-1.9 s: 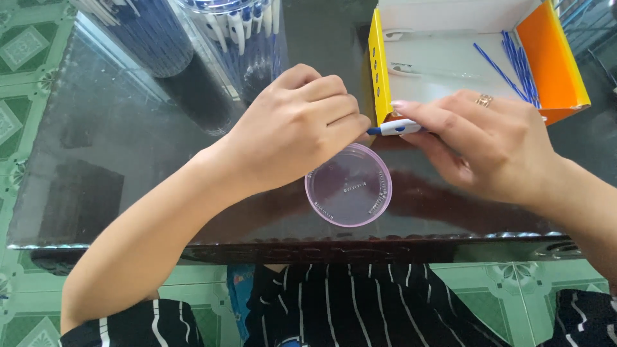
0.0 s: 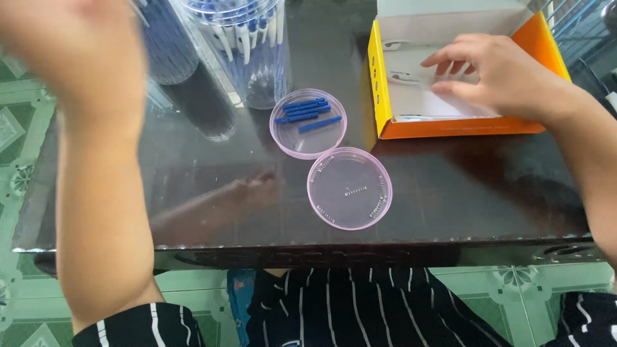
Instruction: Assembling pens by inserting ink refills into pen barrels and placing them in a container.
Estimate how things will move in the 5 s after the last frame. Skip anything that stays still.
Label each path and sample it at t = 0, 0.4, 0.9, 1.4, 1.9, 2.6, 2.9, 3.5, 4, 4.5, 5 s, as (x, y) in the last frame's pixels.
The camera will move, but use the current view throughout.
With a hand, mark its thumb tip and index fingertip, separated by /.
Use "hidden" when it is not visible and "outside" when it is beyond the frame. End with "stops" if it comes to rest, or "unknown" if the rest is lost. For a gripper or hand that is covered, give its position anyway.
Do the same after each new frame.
white and clear pen barrel: (415, 78) (440, 40) (432, 107) (410, 118) (392, 135) (509, 41) (481, 66) (494, 57) (479, 48) (443, 139) (438, 151)
blue pen plunger: (320, 124) (320, 124) (320, 124) (320, 124) (320, 124) (320, 124) (331, 134) (343, 116) (355, 106) (369, 118) (383, 130)
blue ink refill: (493, 76) (493, 76) (493, 76) (493, 76) (493, 76) (493, 76) (493, 76) (467, 72) (457, 44) (396, 128) (399, 133)
small metal spring: (356, 191) (356, 191) (366, 161) (379, 121) hidden hidden hidden hidden hidden hidden hidden
right hand: (439, 90)/(428, 70) (465, 61)/(453, 52) (437, 106)/(431, 96) (411, 121)/(404, 107) (399, 138)/(394, 120) (477, 63)/(495, 45) (486, 83)/(483, 67) (489, 79)/(494, 51) (471, 61)/(469, 54) (430, 125)/(413, 121) (425, 135)/(409, 130)

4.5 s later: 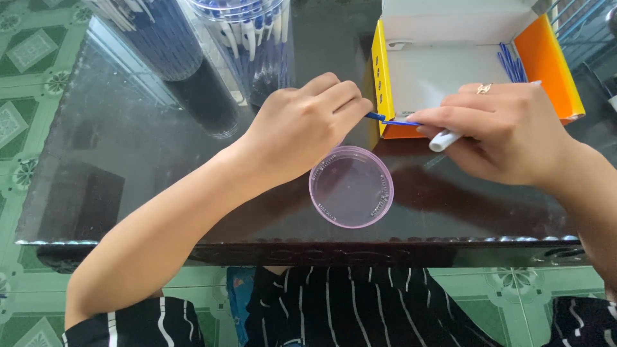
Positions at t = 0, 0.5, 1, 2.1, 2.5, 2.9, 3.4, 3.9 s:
white and clear pen barrel: (447, 139) (441, 151) (465, 147) (504, 49) (476, 69) (482, 68) (394, 141) (420, 116)
blue pen plunger: (374, 117) (387, 129) (385, 120) (334, 112) (332, 118) (331, 116) (371, 145) (379, 121)
blue ink refill: (405, 123) (407, 129) (417, 123) (433, 76) (422, 91) (421, 86) hidden hidden
left hand: (345, 114)/(361, 107) (359, 121)/(371, 117) (354, 113)/(370, 108) (355, 114)/(362, 106) (354, 121)/(360, 113) (353, 120)/(360, 110) (385, 162)/(397, 118) (359, 125)/(351, 121)
right hand: (433, 126)/(417, 121) (428, 136)/(412, 130) (441, 122)/(428, 122) (517, 37)/(497, 46) (487, 61)/(477, 50) (493, 59)/(474, 56) (428, 141)/(408, 129) (433, 122)/(435, 108)

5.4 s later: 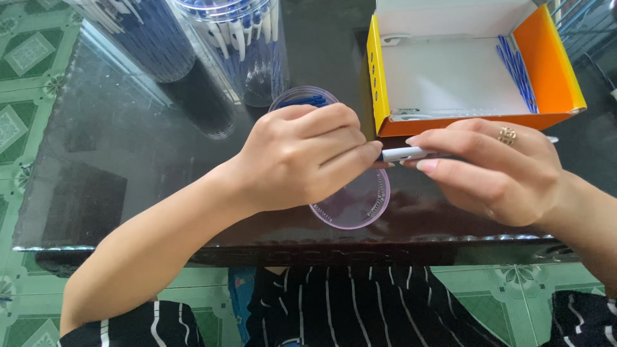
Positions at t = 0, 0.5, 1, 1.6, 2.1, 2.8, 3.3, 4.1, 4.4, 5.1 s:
white and clear pen barrel: (402, 40) (402, 40) (417, 41) (428, 43) (422, 52) (398, 121) (398, 118) (437, 65) (462, 49) (493, 30)
blue ink refill: hidden hidden hidden hidden hidden hidden hidden hidden (509, 71) (470, 66)
small metal spring: (323, 215) (323, 215) (323, 215) hidden hidden (360, 136) (354, 124) hidden hidden hidden
pink round dish of springs: (348, 189) (348, 189) (348, 189) (340, 190) (334, 192) stops
right hand: (424, 167)/(431, 161) (472, 42)/(473, 14) (446, 65)/(443, 33) (464, 45)/(453, 43) (458, 52)/(448, 49) (410, 122)/(405, 110) (407, 118)/(403, 104) (439, 98)/(429, 75) (501, 21)/(536, 52) (491, 75)/(508, 64)

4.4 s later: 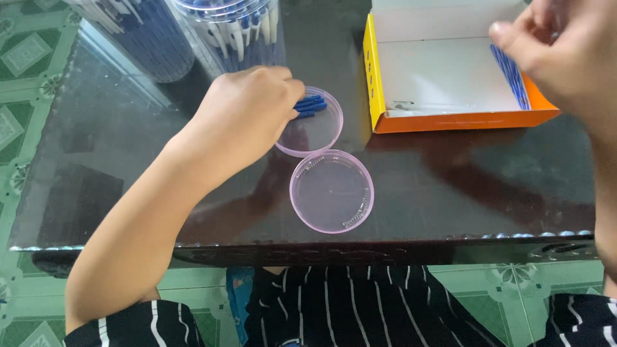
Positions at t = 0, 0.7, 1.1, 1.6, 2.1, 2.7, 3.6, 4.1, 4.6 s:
white and clear pen barrel: (455, 52) (489, 31) (531, 21) (492, 90) (476, 110) (477, 52) (438, 98) (435, 96) (411, 113)
blue pen plunger: (305, 115) (308, 113) (303, 118) (357, 133) (373, 133) (312, 118) (345, 109) (341, 105) (361, 119)
blue ink refill: (505, 72) (467, 67) (444, 55) (421, 137) (411, 134) (422, 101) (387, 106) (383, 104) hidden
left hand: (289, 111)/(283, 113) (288, 120)/(282, 126) (273, 115)/(282, 119) (342, 133)/(355, 129) (356, 144)/(370, 131) (347, 117)/(367, 111) (334, 111)/(350, 107) (324, 105)/(339, 105) (363, 152)/(366, 91)
right hand: (497, 23)/(531, 53) (488, 76)/(504, 65) (458, 62)/(517, 59) (422, 142)/(478, 131) (413, 144)/(466, 140) (486, 55)/(470, 80) (430, 101)/(430, 76) (430, 96)/(430, 74) (411, 116)/(420, 106)

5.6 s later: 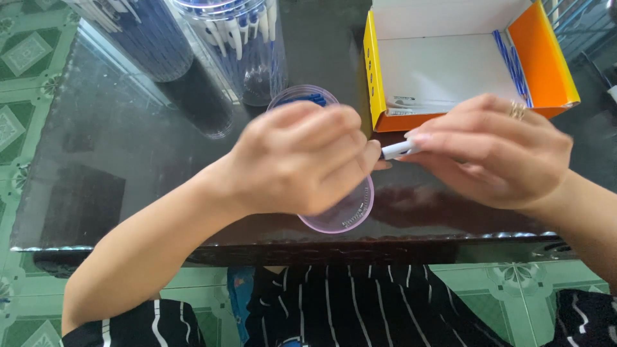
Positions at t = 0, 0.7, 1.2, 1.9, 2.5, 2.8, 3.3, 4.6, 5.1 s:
white and clear pen barrel: (416, 101) (416, 101) (424, 94) (419, 70) (396, 114) (398, 109) (393, 97) (506, 10) (497, 99)
blue pen plunger: hidden (306, 107) (306, 107) (306, 107) hidden hidden hidden (333, 96) (359, 105)
blue ink refill: hidden hidden hidden hidden hidden hidden hidden (516, 56) (417, 109)
small metal spring: hidden (315, 160) (315, 160) (336, 147) (359, 133) hidden hidden hidden hidden
right hand: (404, 153)/(418, 133) (464, 109)/(452, 87) (456, 107)/(462, 102) (452, 78)/(448, 73) (425, 119)/(423, 112) (423, 114)/(425, 106) (424, 103)/(421, 90) (511, 21)/(518, 5) (455, 114)/(430, 109)

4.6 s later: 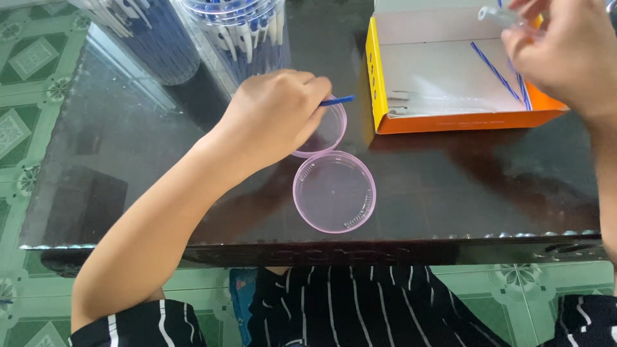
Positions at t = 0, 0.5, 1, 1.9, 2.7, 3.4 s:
white and clear pen barrel: (506, 18) (495, 103) (488, 106) (512, 30) (469, 69) (408, 114)
blue pen plunger: (336, 101) (363, 109) (363, 113) (356, 91) (354, 96) (365, 119)
blue ink refill: (516, 63) (420, 113) (419, 112) (434, 72) (412, 83) hidden
left hand: (319, 108)/(310, 106) (347, 124)/(357, 106) (342, 119)/(357, 105) (334, 98)/(353, 85) (326, 107)/(348, 92) (353, 134)/(355, 111)
right hand: (510, 29)/(517, 13) (457, 119)/(432, 114) (457, 120)/(431, 113) (517, 33)/(501, 36) (469, 69)/(465, 53) (417, 113)/(416, 98)

